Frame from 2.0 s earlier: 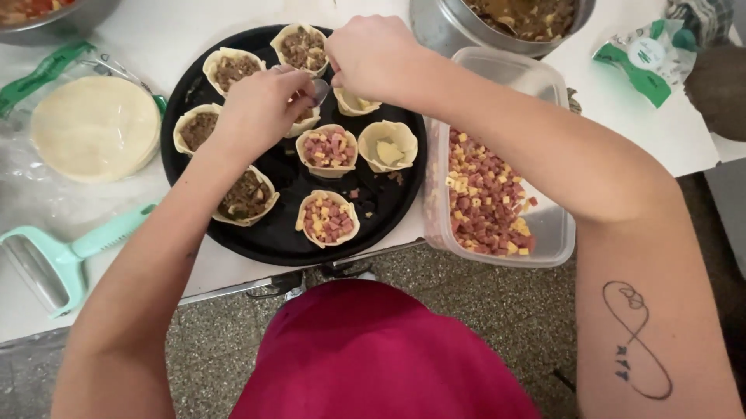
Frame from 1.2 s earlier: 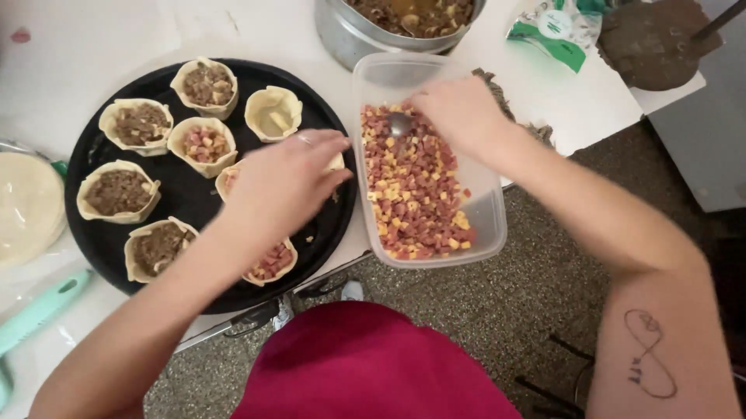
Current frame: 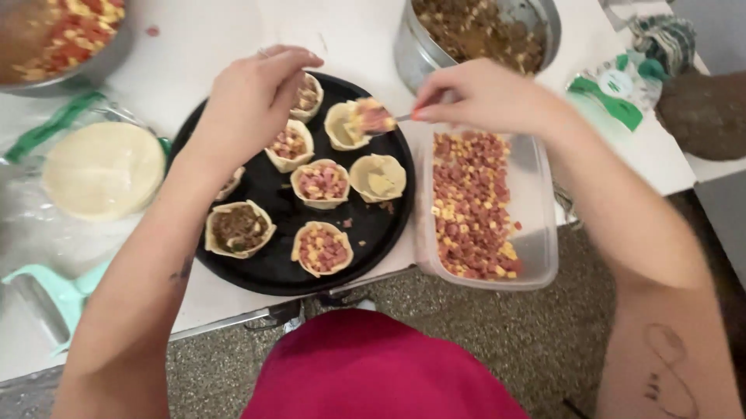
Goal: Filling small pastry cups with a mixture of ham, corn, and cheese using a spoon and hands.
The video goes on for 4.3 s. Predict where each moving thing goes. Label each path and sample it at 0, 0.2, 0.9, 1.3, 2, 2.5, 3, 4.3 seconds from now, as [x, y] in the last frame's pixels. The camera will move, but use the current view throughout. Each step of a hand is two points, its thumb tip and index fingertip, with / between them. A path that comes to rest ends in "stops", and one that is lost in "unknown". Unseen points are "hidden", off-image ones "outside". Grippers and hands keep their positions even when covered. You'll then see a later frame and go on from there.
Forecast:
metal spoon with orange handle: [402, 118] [327, 128] [331, 122] [315, 138] [319, 134] [495, 152] [498, 167] [295, 123]
left hand: [297, 75]/[318, 64] [307, 129]/[311, 94] [285, 137]/[293, 116] [247, 133]/[255, 121] [263, 150]/[262, 136] [275, 147]/[269, 150] [203, 96]/[212, 80] [165, 240]/[164, 227]
right hand: [421, 117]/[417, 115] [332, 126]/[343, 123] [336, 119]/[350, 119] [328, 136]/[330, 135] [335, 131]/[336, 134] [506, 155]/[514, 156] [512, 172]/[508, 174] [317, 124]/[321, 119]

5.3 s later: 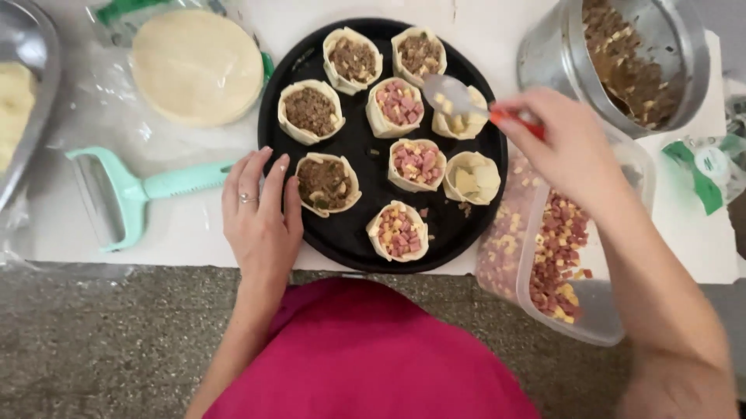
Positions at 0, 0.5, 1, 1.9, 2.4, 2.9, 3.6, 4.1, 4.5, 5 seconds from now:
metal spoon with orange handle: [484, 112] [598, 193] [595, 198] [597, 196] [644, 175] [573, 207] [625, 220] [643, 197] [560, 167] [516, 167]
left hand: [289, 176]/[285, 158] [338, 157]/[325, 94] [405, 108]/[403, 44] [441, 271]/[458, 241] [492, 188]/[522, 145] [542, 309]/[570, 257] [375, 188]/[376, 170] [326, 191]/[305, 162] stops
right hand: [501, 125]/[495, 115] [609, 206]/[608, 189] [613, 212]/[601, 193] [616, 208]/[603, 192] [646, 191]/[644, 186] [585, 217]/[578, 211] [637, 230]/[630, 227] [655, 208]/[649, 201] [577, 174]/[573, 169] [557, 170]/[551, 175]

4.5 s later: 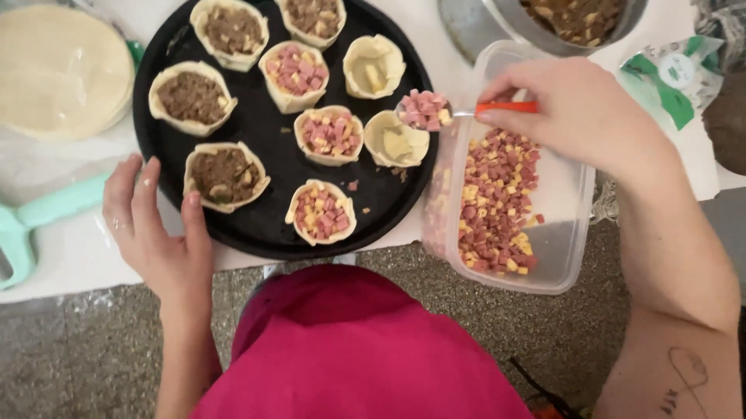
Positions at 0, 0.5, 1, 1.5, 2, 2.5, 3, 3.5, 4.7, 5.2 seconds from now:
metal spoon with orange handle: [469, 112] [421, 121] [548, 128] [509, 184] [571, 155] [440, 126] [560, 96] [503, 158] [477, 133] [459, 134]
left hand: [185, 191]/[155, 164] [188, 192]/[160, 164] [305, 235]/[272, 192] [476, 282]/[484, 196] [349, 134]/[354, 97] [434, 142]/[435, 119] [404, 145]/[407, 131] [465, 204]/[481, 140] [446, 117]/[482, 79] [409, 141]/[392, 140]
right hand: [485, 117]/[484, 112] [465, 116]/[460, 124] [560, 146]/[562, 144] [525, 187]/[516, 189] [603, 161]/[584, 165] [450, 124]/[463, 121] [583, 92]/[603, 113] [512, 161]/[503, 158] [508, 126]/[492, 131] [452, 129]/[451, 147]

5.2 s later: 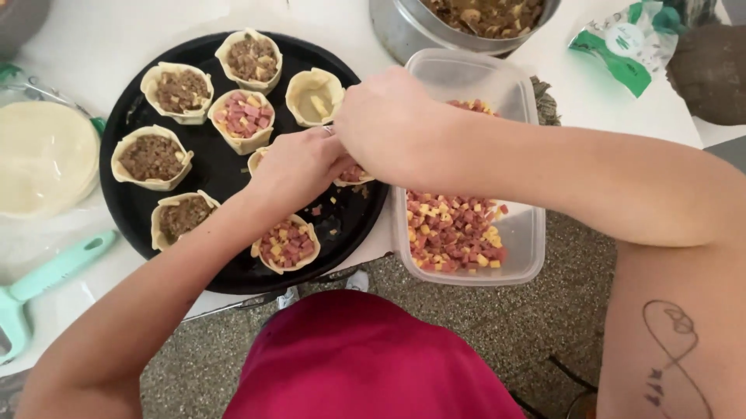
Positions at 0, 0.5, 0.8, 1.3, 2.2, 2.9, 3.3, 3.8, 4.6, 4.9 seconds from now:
metal spoon with orange handle: [385, 139] [369, 143] [395, 131] [450, 145] [545, 145] [378, 144] [413, 166] [363, 182] [416, 214] [570, 228]
left hand: [352, 154]/[337, 156] [338, 162]/[333, 149] [340, 162]/[336, 147] [404, 222]/[412, 171] [337, 154]/[343, 114] [352, 167]/[359, 154] [348, 168]/[358, 151] [333, 139]/[347, 134] [350, 118]/[345, 129] [298, 121]/[350, 123]
right hand: [380, 136]/[384, 153] [422, 137]/[410, 152] [435, 116]/[444, 133] [472, 157]/[459, 139] [559, 154]/[559, 147] [382, 148]/[399, 142] [448, 184]/[445, 174] [375, 209]/[362, 195] [426, 245]/[408, 210] [560, 251]/[565, 226]

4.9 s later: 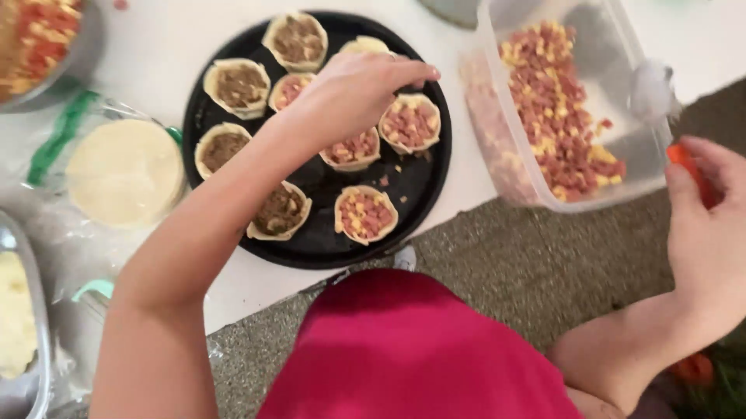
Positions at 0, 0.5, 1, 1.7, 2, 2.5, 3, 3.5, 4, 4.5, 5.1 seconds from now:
metal spoon with orange handle: [673, 142] [597, 138] stops
pastry cup with ham and cheese: [351, 145] [351, 145] [349, 146] [324, 158] [322, 156] stops
pastry cup with ham and cheese: [365, 214] [365, 214] [365, 214] [365, 214] [365, 214] [373, 216] [356, 227] stops
left hand: [375, 89]/[424, 81] [323, 140]/[311, 152] [337, 153]/[324, 162] [304, 158]/[296, 159] [295, 160]/[288, 147] [352, 224]/[340, 219] [331, 227]/[323, 224] [343, 208]/[339, 192] [379, 116]/[369, 120] [390, 117]/[381, 124] [390, 115]/[380, 126]
right hand: [672, 165]/[674, 138] [447, 153]/[429, 137] [365, 123]/[369, 124] [342, 142]/[346, 141] [348, 146]/[349, 142] [387, 192]/[383, 194] [396, 194]/[383, 189] [401, 191]/[392, 188] [482, 202]/[469, 198] [446, 112]/[440, 99] [447, 118]/[439, 105]

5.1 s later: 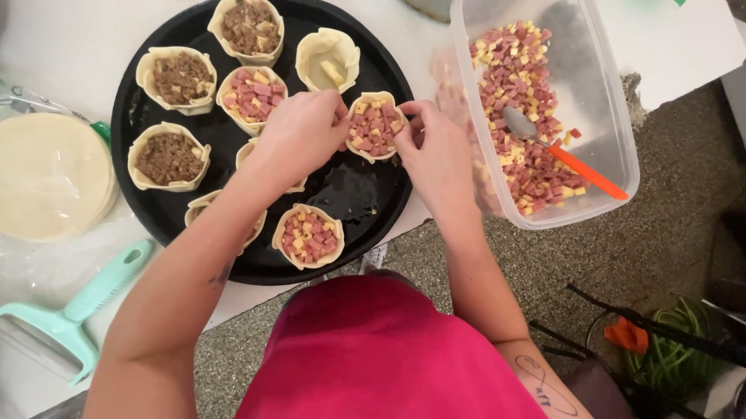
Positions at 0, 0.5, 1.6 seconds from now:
pastry cup with ham and cheese: [374, 126] [363, 186] [306, 254]
left hand: [347, 120]/[336, 131] [334, 178]/[319, 186] [36, 175]/[27, 163]
right hand: [407, 129]/[400, 113] [395, 190]/[386, 172] outside

